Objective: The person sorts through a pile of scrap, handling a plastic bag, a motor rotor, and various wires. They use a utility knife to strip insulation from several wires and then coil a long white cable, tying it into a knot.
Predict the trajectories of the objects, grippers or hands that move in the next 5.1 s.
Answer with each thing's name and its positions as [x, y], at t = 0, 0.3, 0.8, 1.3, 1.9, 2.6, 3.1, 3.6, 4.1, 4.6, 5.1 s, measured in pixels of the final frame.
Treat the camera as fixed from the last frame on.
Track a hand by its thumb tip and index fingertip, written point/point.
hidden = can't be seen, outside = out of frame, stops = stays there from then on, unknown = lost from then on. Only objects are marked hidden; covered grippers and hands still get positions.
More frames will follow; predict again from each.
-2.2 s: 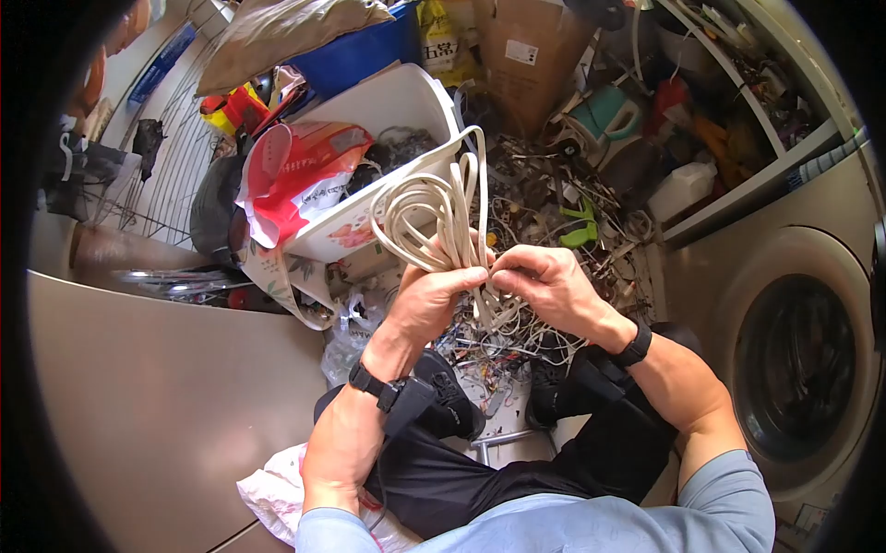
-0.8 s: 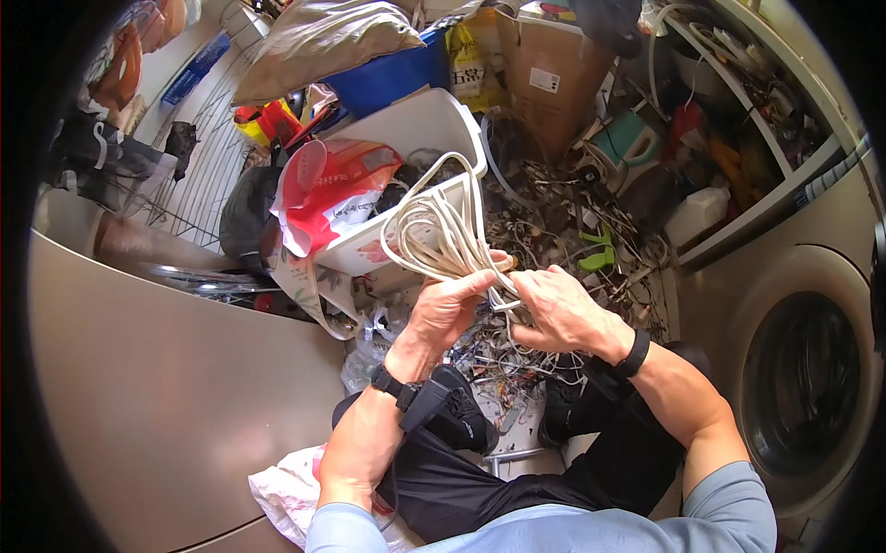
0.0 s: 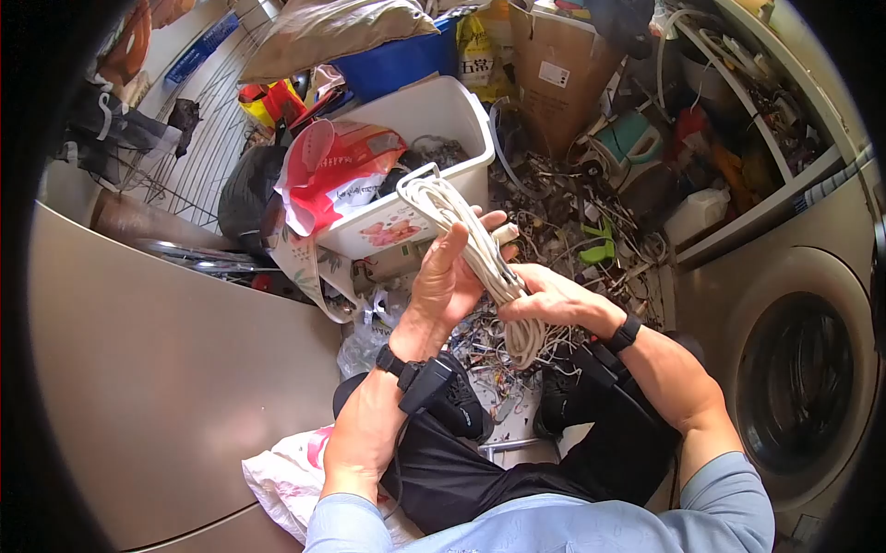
long coiled white cable bundle: [482, 263] [468, 261] [470, 270] [467, 224] [296, 244] [342, 345] [336, 337] stops
short white cable with plug: hidden hidden hidden [446, 386] [446, 386] [446, 386] [446, 386] [441, 241] [366, 268] [422, 311] [452, 272]
left hand: [455, 224]/[484, 208] [456, 225]/[466, 213] [459, 221]/[467, 222] [507, 255]/[506, 254] [323, 268]/[320, 261] [354, 361]/[350, 361] [358, 186]/[354, 173] [393, 223]/[389, 219] [393, 227]/[387, 221] [426, 244]/[416, 258] [438, 217]/[459, 222]
right hand: [506, 315]/[493, 295] [487, 311]/[479, 303] [480, 306]/[480, 310] [482, 282]/[482, 261] [496, 296]/[487, 267] [546, 298]/[540, 278] [523, 305]/[522, 302] [499, 289]/[501, 271] [519, 265]/[520, 271] [528, 260]/[527, 259] [493, 317]/[486, 302]

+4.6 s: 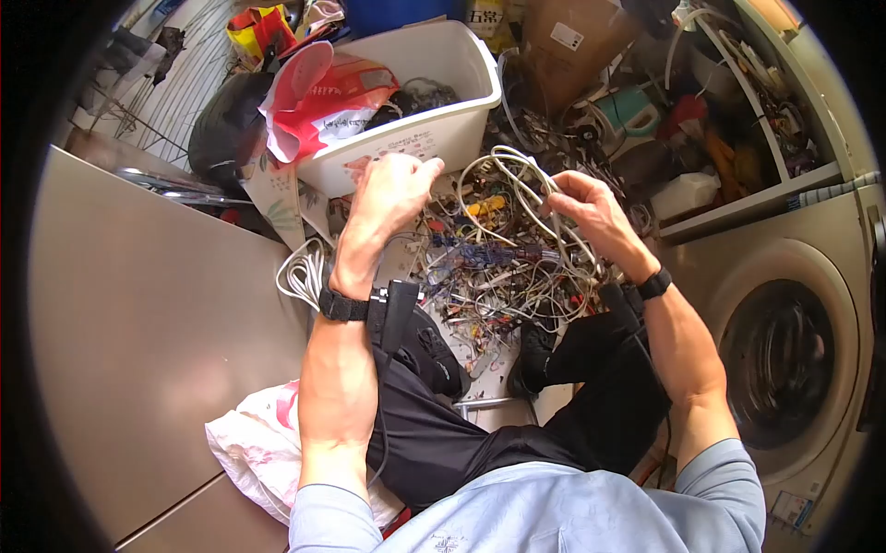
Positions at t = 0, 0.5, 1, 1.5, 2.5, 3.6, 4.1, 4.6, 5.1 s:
short white cable with plug: [529, 194] [547, 162] [674, 146] [680, 128] [532, 184] [535, 204] [535, 212] [528, 191] [527, 212]
left hand: [440, 167]/[421, 185] [459, 139]/[480, 148] [544, 253]/[554, 248] [546, 210]/[539, 200] [543, 224]/[542, 211] [550, 241]/[551, 234] [471, 173]/[493, 184] [391, 137]/[418, 143] [451, 180]/[445, 188]
right hand: [550, 198]/[545, 198] [507, 255]/[502, 237] [560, 195]/[538, 181] [563, 197]/[565, 195] [504, 269]/[513, 267] [505, 285]/[515, 282] [521, 233]/[504, 250] [557, 210]/[559, 218] [566, 195]/[567, 213]

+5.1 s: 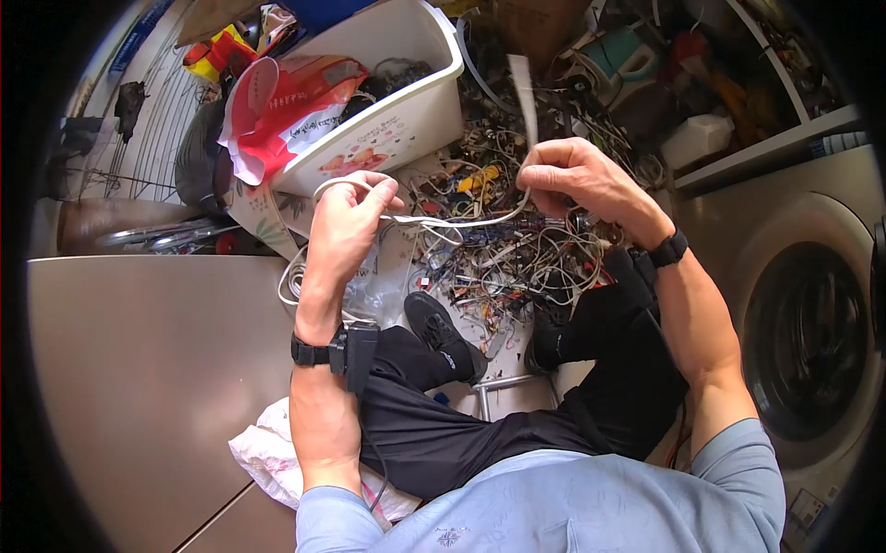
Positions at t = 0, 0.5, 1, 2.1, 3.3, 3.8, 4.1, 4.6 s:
short white cable with plug: [443, 223] [455, 199] [459, 207] [504, 233] [436, 188] [485, 218] [488, 217] [477, 188]
gray utility knife: [496, 343] [496, 343] [496, 343] [496, 343] [500, 335] [534, 274] [598, 140] [536, 190]
left hand: [391, 182]/[392, 188] [435, 173]/[454, 168] [484, 236]/[489, 222] [530, 251]/[537, 253] [430, 187]/[442, 185] [491, 193]/[503, 189] [505, 200]/[513, 205] [507, 194]/[522, 197]
right hand: [523, 174]/[533, 192] [482, 252]/[491, 255] [519, 229]/[511, 210] [558, 176]/[556, 176] [495, 333]/[506, 329] [535, 300]/[535, 295] [587, 163]/[599, 165] [522, 203]/[547, 192]

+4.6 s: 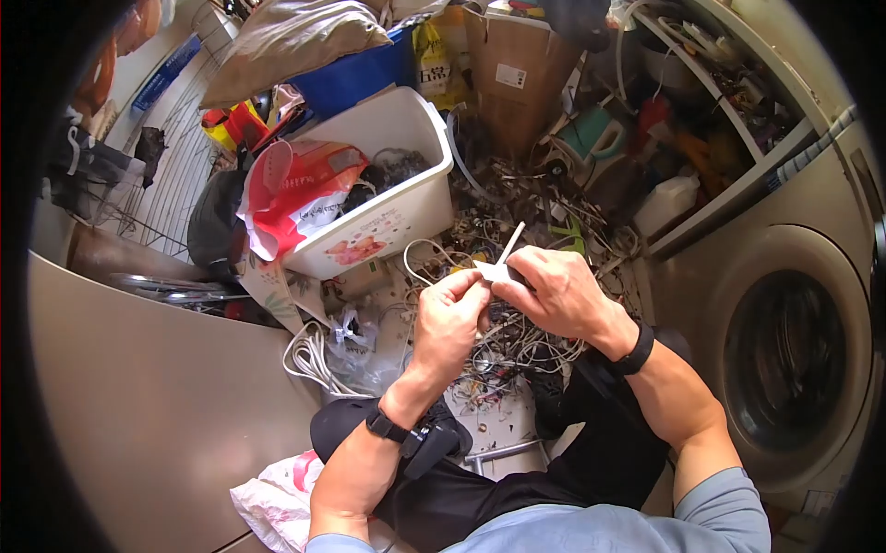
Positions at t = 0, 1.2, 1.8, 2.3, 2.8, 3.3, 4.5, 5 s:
short white cable with plug: [464, 276] [451, 291] [447, 289] [463, 318] [454, 305] [458, 310] [451, 307] [440, 310]
gray utility knife: [509, 276] [489, 294] [487, 290] [528, 246] [490, 299] [491, 308] [490, 300] [512, 264]
left hand: [487, 281]/[499, 282] [471, 299]/[481, 290] [471, 301]/[479, 291] [485, 317]/[492, 305] [477, 310]/[484, 297] [478, 315]/[489, 302] [478, 316]/[482, 295] [457, 316]/[463, 300]
right hand: [499, 288]/[519, 277] [493, 309]/[508, 292] [492, 303]/[507, 288] [528, 254]/[538, 242] [495, 318]/[503, 295] [495, 327]/[506, 307] [491, 313]/[502, 289] [517, 274]/[523, 260]

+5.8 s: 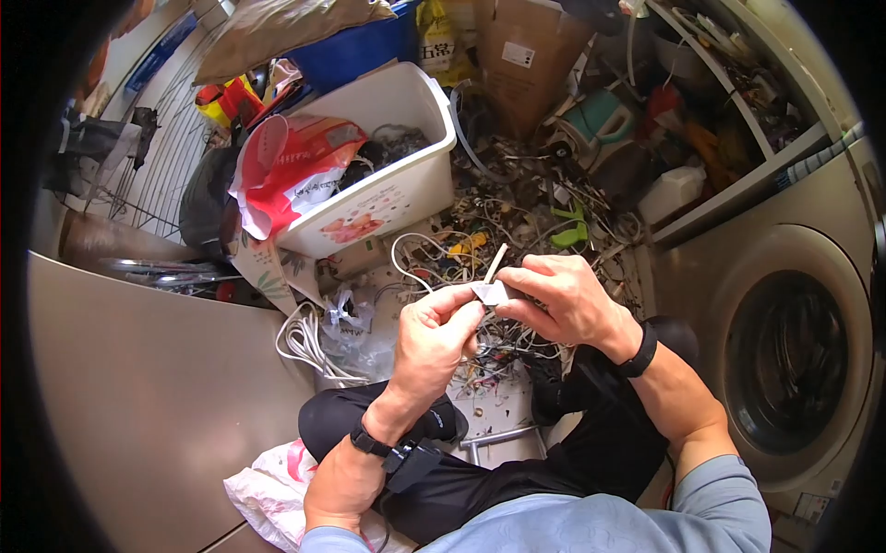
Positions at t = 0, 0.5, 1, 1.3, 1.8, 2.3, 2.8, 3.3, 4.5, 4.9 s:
gray utility knife: [500, 293] [498, 295] [499, 292] [547, 224] [489, 297] [552, 219] [496, 296] [542, 230] [493, 293] [505, 271]
left hand: [480, 306]/[490, 289] [471, 300]/[479, 285] [476, 308]/[491, 291] [469, 322]/[481, 299] [466, 309]/[473, 292] [459, 305]/[468, 293] [472, 305]/[485, 287] [456, 305]/[468, 294] [467, 308]/[479, 300] [466, 316]/[478, 293]
right hand: [505, 311]/[512, 284] [502, 312]/[504, 283] [500, 310]/[504, 278] [541, 231]/[542, 220] [489, 314]/[494, 282] [547, 234]/[553, 219] [499, 312]/[502, 280] [538, 248]/[543, 231] [495, 312]/[499, 279] [513, 282]/[517, 263]

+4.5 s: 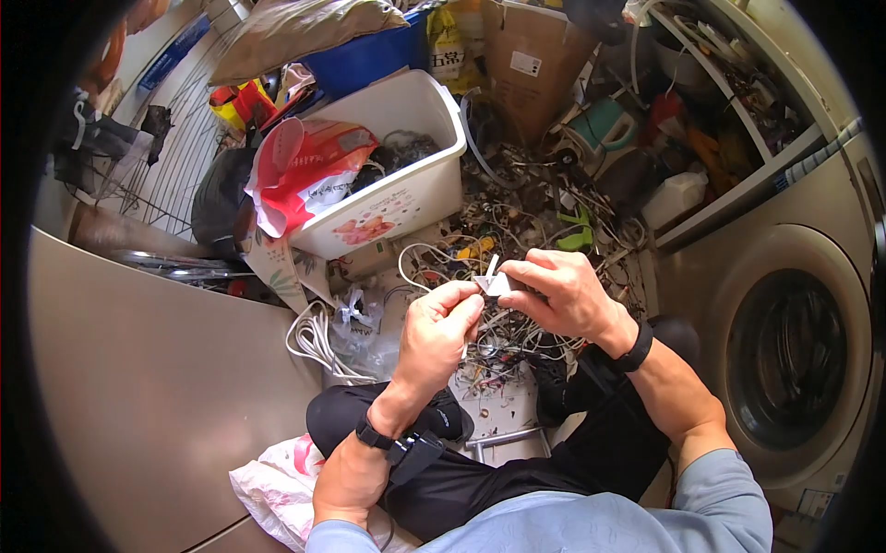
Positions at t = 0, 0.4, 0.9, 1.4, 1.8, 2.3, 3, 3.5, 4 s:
short white cable with plug: [460, 290] [464, 295] [459, 293] [465, 292] [457, 294] [473, 291] [482, 288] [493, 300] [496, 300]
gray utility knife: [504, 285] [514, 265] [506, 285] [512, 266] [517, 269] [530, 258] [546, 254] [552, 261] [551, 282]
left hand: [479, 299]/[490, 292] [479, 306]/[489, 286] [482, 300]/[490, 287] [480, 299]/[488, 284] [467, 291]/[480, 293] [482, 293]/[494, 304] [491, 291]/[499, 306] [504, 294]/[505, 318] [502, 309]/[495, 326]
right hand: [505, 302]/[509, 272] [522, 276]/[526, 258] [507, 303]/[510, 274] [512, 278]/[519, 264] [513, 282]/[514, 262] [506, 276]/[503, 279] [518, 276]/[510, 274] [532, 279]/[525, 286] [536, 307]/[532, 309]

